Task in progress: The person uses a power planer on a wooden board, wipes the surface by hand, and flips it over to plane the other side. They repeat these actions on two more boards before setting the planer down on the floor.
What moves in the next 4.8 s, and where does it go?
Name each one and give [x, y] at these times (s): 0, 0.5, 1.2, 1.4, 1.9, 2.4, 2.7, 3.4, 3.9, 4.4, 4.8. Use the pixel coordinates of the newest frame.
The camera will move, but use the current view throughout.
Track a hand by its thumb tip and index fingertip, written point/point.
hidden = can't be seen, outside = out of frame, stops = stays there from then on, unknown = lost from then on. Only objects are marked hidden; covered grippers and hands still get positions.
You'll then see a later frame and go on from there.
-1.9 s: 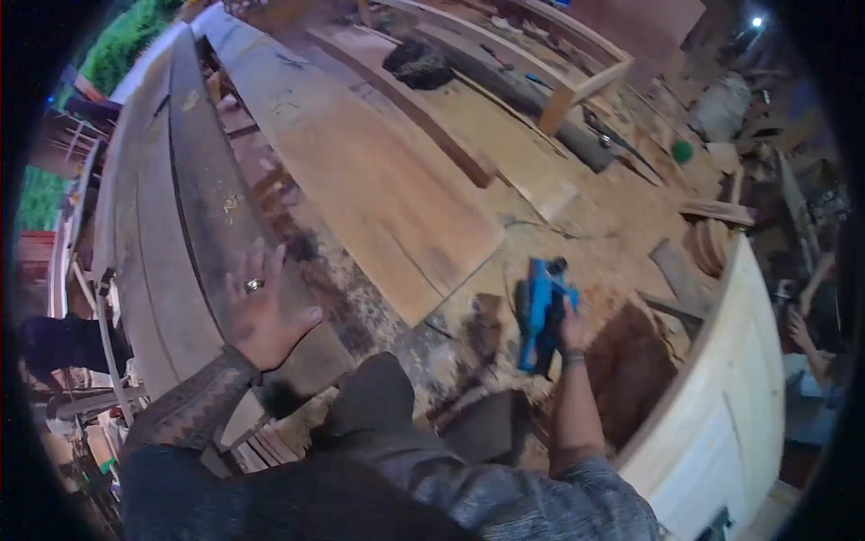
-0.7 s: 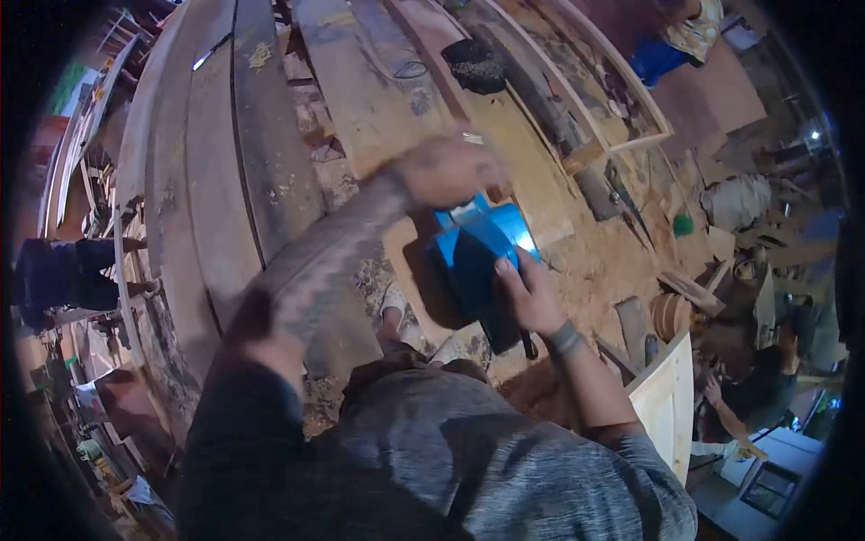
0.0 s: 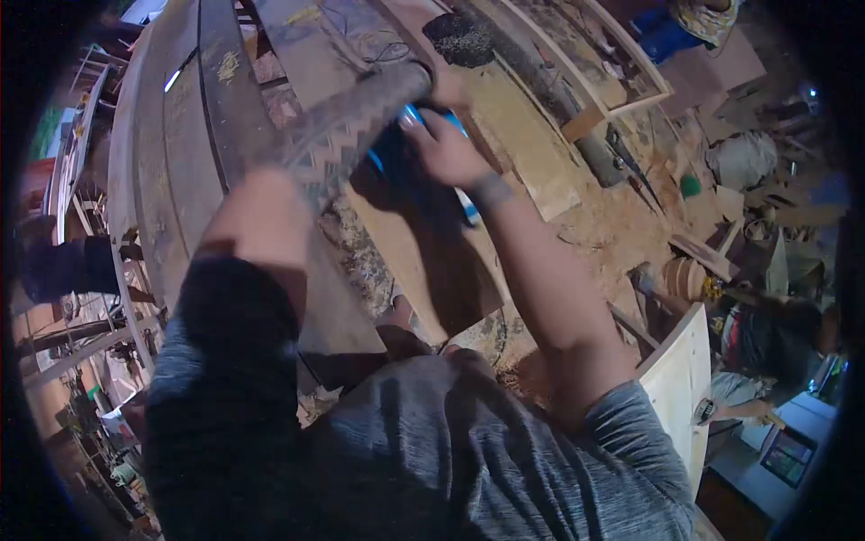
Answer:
blue power planer: [422, 151] [526, 345] [391, 119] [353, 65] [404, 134] [524, 336] [481, 238] [357, 56] [489, 291] [448, 268] [345, 97]
left hand: [466, 114]/[463, 109] [575, 332]/[574, 328] [450, 86]/[450, 85] [402, 28]/[403, 28] [457, 111]/[448, 108] [569, 320]/[570, 314] [539, 230]/[529, 222] [391, 29]/[389, 31] [543, 281]/[533, 269] [519, 254]/[501, 242] [384, 72]/[405, 68]
right hand: [405, 121]/[407, 132] [557, 382]/[555, 352] [385, 83]/[392, 95] [335, 26]/[350, 40] [397, 109]/[403, 114] [552, 376]/[551, 349] [500, 257]/[497, 242] [334, 28]/[346, 42] [511, 329]/[516, 301] [462, 300]/[469, 279] [319, 61]/[334, 70]

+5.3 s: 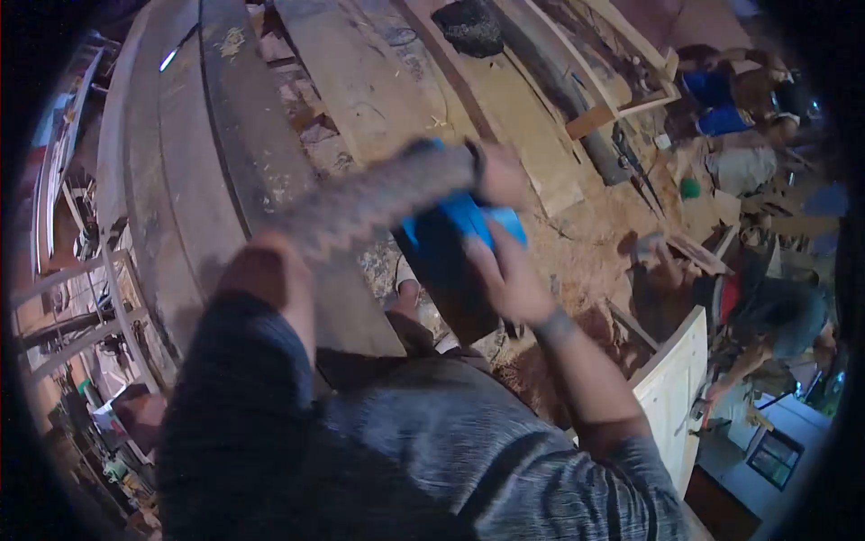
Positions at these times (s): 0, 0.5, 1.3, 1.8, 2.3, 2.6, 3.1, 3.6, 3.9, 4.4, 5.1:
blue power planer: [454, 227] [495, 299] [376, 81] [553, 356] [568, 380] [563, 380] [518, 313] [429, 139] [421, 122] [543, 343] [427, 115]
left hand: [513, 206]/[502, 197] [553, 290]/[544, 271] [376, 25]/[367, 15] [536, 319]/[529, 308] [567, 333]/[551, 325] [557, 351]/[547, 336] [585, 306]/[559, 289] [494, 125]/[478, 117] [470, 86]/[459, 83] [588, 332]/[582, 325] [486, 92]/[477, 84]
right hand: [469, 245]/[470, 229] [514, 339]/[518, 312] [358, 46]/[377, 59] [578, 384]/[572, 356] [584, 402]/[582, 368] [580, 405]/[578, 374] [541, 349]/[543, 329] [419, 106]/[428, 107] [405, 79]/[419, 91] [565, 382]/[568, 355] [423, 76]/[430, 86]

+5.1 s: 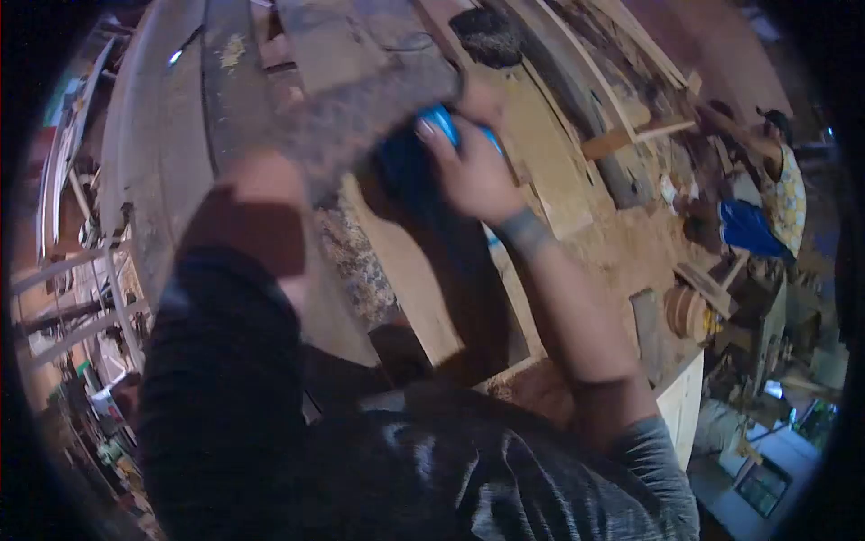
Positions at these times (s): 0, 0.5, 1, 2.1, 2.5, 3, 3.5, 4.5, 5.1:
blue power planer: [430, 160] [489, 264] [529, 378] [457, 266] [512, 412] [403, 196] [392, 168] [393, 224] [411, 259]
left hand: [497, 132]/[489, 120] [548, 225]/[546, 212] [583, 359]/[576, 348] [524, 241]/[516, 227] [570, 410]/[558, 389] [479, 169]/[476, 154] [450, 127]/[456, 113] [468, 196]/[464, 179] [483, 233]/[478, 214]
right hand: [424, 127]/[433, 131] [495, 279]/[500, 259] [548, 417]/[551, 395] [465, 287]/[467, 267] [527, 456]/[532, 430] [392, 186]/[407, 182] [369, 152]/[384, 152] [374, 226]/[393, 215] [404, 285]/[418, 258]

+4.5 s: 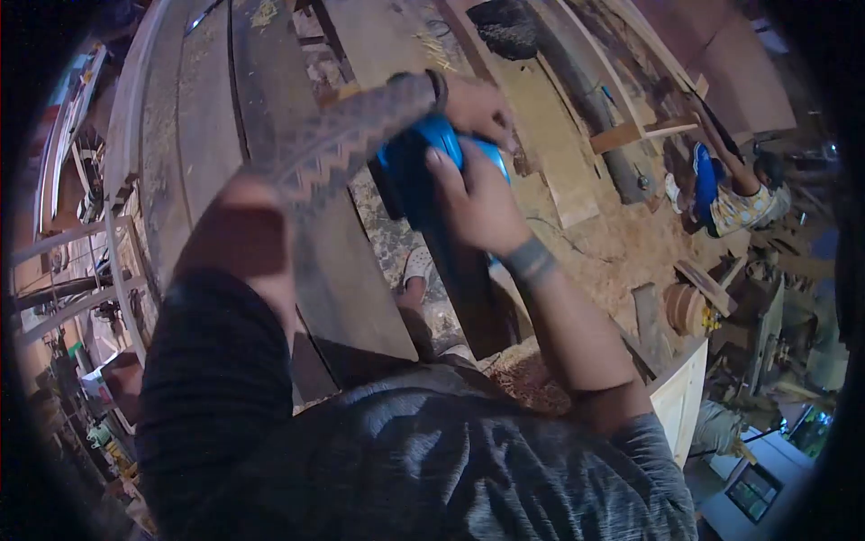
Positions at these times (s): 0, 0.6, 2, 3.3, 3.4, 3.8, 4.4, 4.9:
blue power planer: [438, 169] [454, 205] hidden [687, 307] [686, 302] [674, 253] [683, 232] [696, 208]
left hand: [509, 151]/[502, 139] [522, 188]/[513, 174] unknown
right hand: [432, 156]/[443, 155] [459, 217]/[468, 197] unknown

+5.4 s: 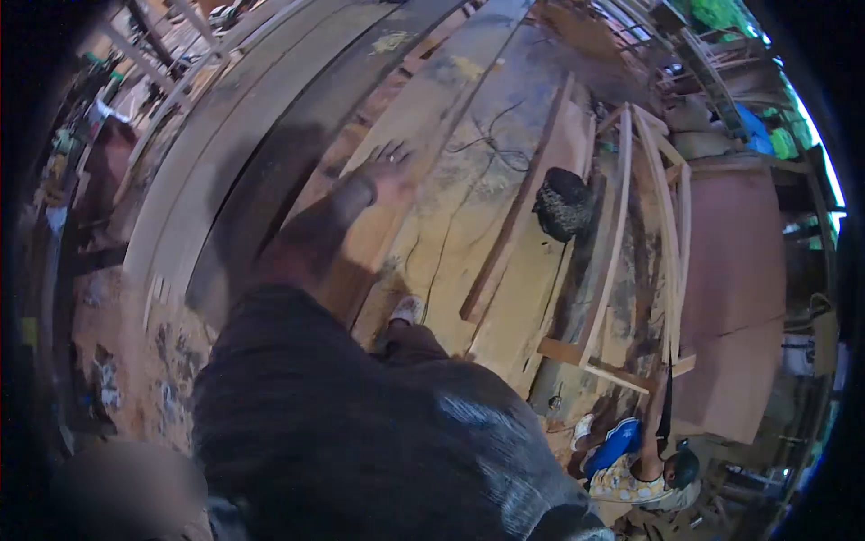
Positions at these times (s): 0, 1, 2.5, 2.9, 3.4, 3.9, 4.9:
blue power planer: [504, 431] [431, 402] [304, 416] [312, 392] [345, 293] [336, 331] [353, 248]
left hand: [422, 186]/[414, 145] [324, 319]/[345, 284] [338, 430]/[340, 423] [348, 383]/[346, 374] [417, 318]/[424, 309] [391, 358]/[397, 352] [415, 279]/[424, 270]
right hand: [617, 414]/[619, 404] [442, 407]/[445, 409] [281, 452]/[305, 446] [293, 422]/[318, 416] [324, 284]/[340, 291] [318, 336]/[336, 331] [346, 229]/[361, 239]

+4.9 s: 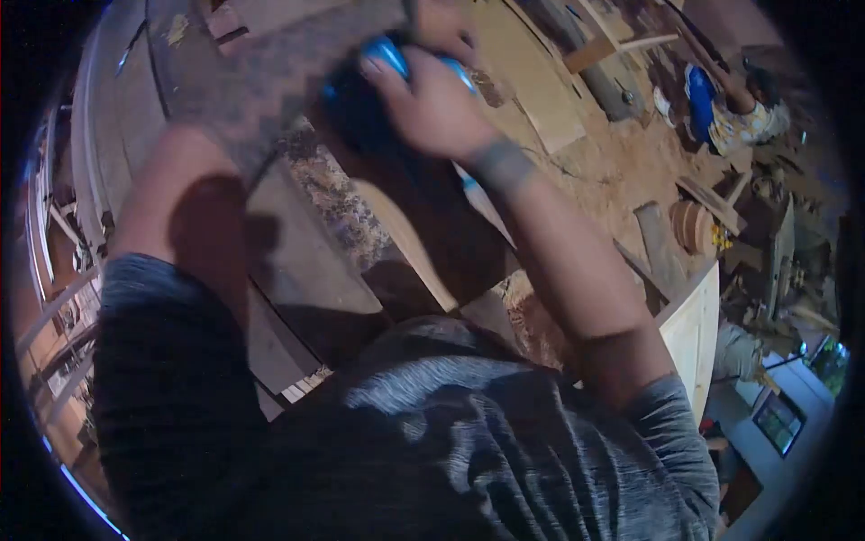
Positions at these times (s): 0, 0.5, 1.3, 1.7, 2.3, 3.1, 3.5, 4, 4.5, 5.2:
blue power planer: [389, 103] [458, 231] [385, 133] [414, 169] [482, 271] [448, 240] [481, 279] [331, 79] [483, 296] [333, 63]
left hand: [472, 62]/[462, 57] [529, 191]/[521, 179] [464, 81]/[458, 69] [490, 129]/[493, 119] [569, 260]/[547, 236] [523, 196]/[509, 174] [543, 250]/[533, 238] [387, 29]/[378, 21] [553, 270]/[534, 249] outside
right hand: [370, 72]/[389, 77] [478, 263]/[477, 234] [372, 106]/[383, 116] [424, 180]/[429, 162] [513, 321]/[512, 284] [469, 277]/[471, 245] [504, 331]/[505, 292] [291, 57]/[319, 62] [505, 346]/[507, 313] [298, 45]/[322, 45]

